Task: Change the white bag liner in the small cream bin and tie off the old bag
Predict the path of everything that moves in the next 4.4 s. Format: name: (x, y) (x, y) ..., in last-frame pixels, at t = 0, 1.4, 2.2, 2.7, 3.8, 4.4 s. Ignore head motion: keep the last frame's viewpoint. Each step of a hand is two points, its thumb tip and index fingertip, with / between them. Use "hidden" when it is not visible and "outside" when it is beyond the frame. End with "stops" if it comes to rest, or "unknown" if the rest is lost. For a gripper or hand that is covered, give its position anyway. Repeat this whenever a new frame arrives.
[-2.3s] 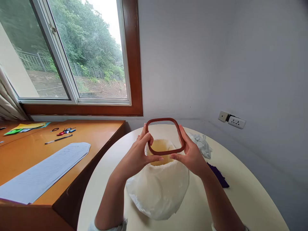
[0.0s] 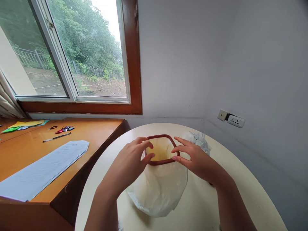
left hand: (154, 154)/(153, 153) (161, 171)/(162, 167) (159, 174)/(160, 167) (158, 166)/(160, 173) (154, 159)/(155, 156) (154, 156)/(154, 156)
right hand: (175, 156)/(172, 156) (175, 156)/(171, 153) (176, 153)/(174, 161) (177, 153)/(172, 154) (184, 151)/(172, 145) (182, 153)/(172, 142)

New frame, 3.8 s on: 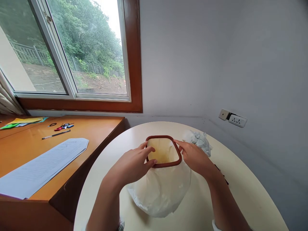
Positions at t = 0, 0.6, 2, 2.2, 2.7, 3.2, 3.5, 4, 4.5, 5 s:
brown plastic bin rim ring: (164, 151) (163, 151) (160, 156) stops
translucent white bag liner: (160, 182) (160, 183) (161, 186) (161, 187) (160, 187) (160, 188) stops
small cream bin: (162, 165) (162, 165) (161, 169) (161, 169) (160, 170) (160, 170) (159, 170) (159, 171) (160, 171) (161, 173)
left hand: (155, 158)/(156, 155) (155, 155)/(155, 155) (149, 143)/(147, 153) (149, 143)/(146, 155) (149, 145)/(150, 150) (149, 148)/(152, 152) (146, 150)/(151, 153) (145, 151)/(149, 156) (144, 153)/(148, 157) (146, 153)/(150, 156)
right hand: (185, 150)/(173, 144) (183, 152)/(173, 141) (192, 155)/(177, 149) (188, 150)/(177, 139) (179, 152)/(171, 140) (178, 158)/(172, 140) (179, 158)/(172, 141) (178, 158)/(171, 141) (179, 159)/(171, 140) (183, 161)/(179, 140)

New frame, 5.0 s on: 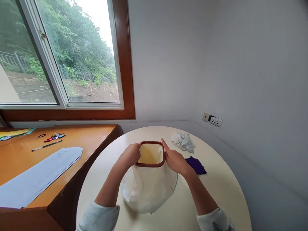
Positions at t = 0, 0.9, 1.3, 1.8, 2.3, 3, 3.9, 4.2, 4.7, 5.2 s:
brown plastic bin rim ring: (151, 154) (176, 150) (194, 144) (207, 144) stops
translucent white bag liner: (150, 180) (178, 177) (193, 169) (203, 165) stops
small cream bin: (151, 167) (176, 166) (192, 160) (204, 158) (206, 162) stops
dark purple cloth: (196, 166) (215, 185) (219, 190) (222, 192) (220, 193) (221, 198) stops
left hand: (138, 151)/(142, 154) (178, 165)/(171, 160) (199, 159)/(192, 154) (215, 158)/(206, 152) (192, 162)/(184, 148) (142, 192)/(142, 174) (142, 192)/(143, 175) unknown
right hand: (167, 155)/(164, 140) (206, 190)/(210, 180) (211, 195)/(215, 183) (213, 195)/(213, 185) (212, 196)/(212, 185) (173, 195)/(169, 182) (158, 186)/(157, 173) stops

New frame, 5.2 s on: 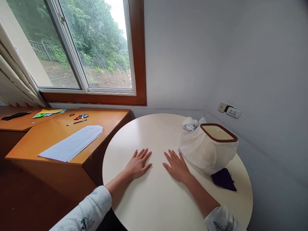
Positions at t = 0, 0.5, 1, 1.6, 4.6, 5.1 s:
brown plastic bin rim ring: (218, 133) (218, 133) (218, 133) (218, 133) (163, 137) (164, 132)
translucent white bag liner: (209, 151) (209, 151) (209, 151) (201, 149) (164, 162) (166, 161)
small cream bin: (214, 148) (214, 148) (214, 148) (210, 148) (163, 152) (164, 151)

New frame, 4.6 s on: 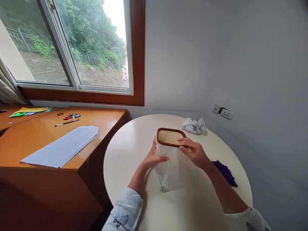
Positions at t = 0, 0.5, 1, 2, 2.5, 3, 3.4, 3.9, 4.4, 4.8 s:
brown plastic bin rim ring: (172, 137) (173, 132) (205, 136) (205, 148) stops
translucent white bag liner: (172, 163) (172, 162) (172, 158) (173, 157) (170, 157) (172, 158) (171, 158) (172, 157) stops
right hand: (180, 148)/(178, 149) (184, 139)/(181, 141) (201, 137)/(201, 138) (190, 146)/(187, 148) (186, 149)/(183, 151) (187, 152)/(182, 152) (185, 152)/(181, 152) (186, 149)/(184, 148) (184, 150)/(183, 144) (186, 147)/(179, 150)

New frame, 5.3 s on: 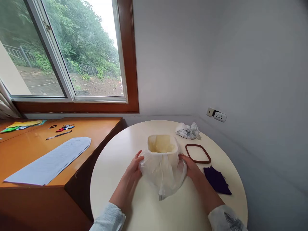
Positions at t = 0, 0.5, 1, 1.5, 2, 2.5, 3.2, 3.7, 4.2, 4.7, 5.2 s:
translucent white bag liner: (163, 167) (162, 152) (161, 145) (161, 145) (161, 137) (165, 134) (154, 125) (140, 119) (130, 121) (124, 145) (125, 154)
right hand: (178, 155)/(174, 153) (182, 137)/(186, 124) (199, 143)/(197, 126) (203, 141)/(199, 136) (211, 133)/(208, 129) (209, 111)/(206, 107) (170, 128)/(180, 98) (176, 132)/(178, 133) (187, 122)/(189, 122) (186, 142)/(186, 138) (173, 174)/(174, 151)

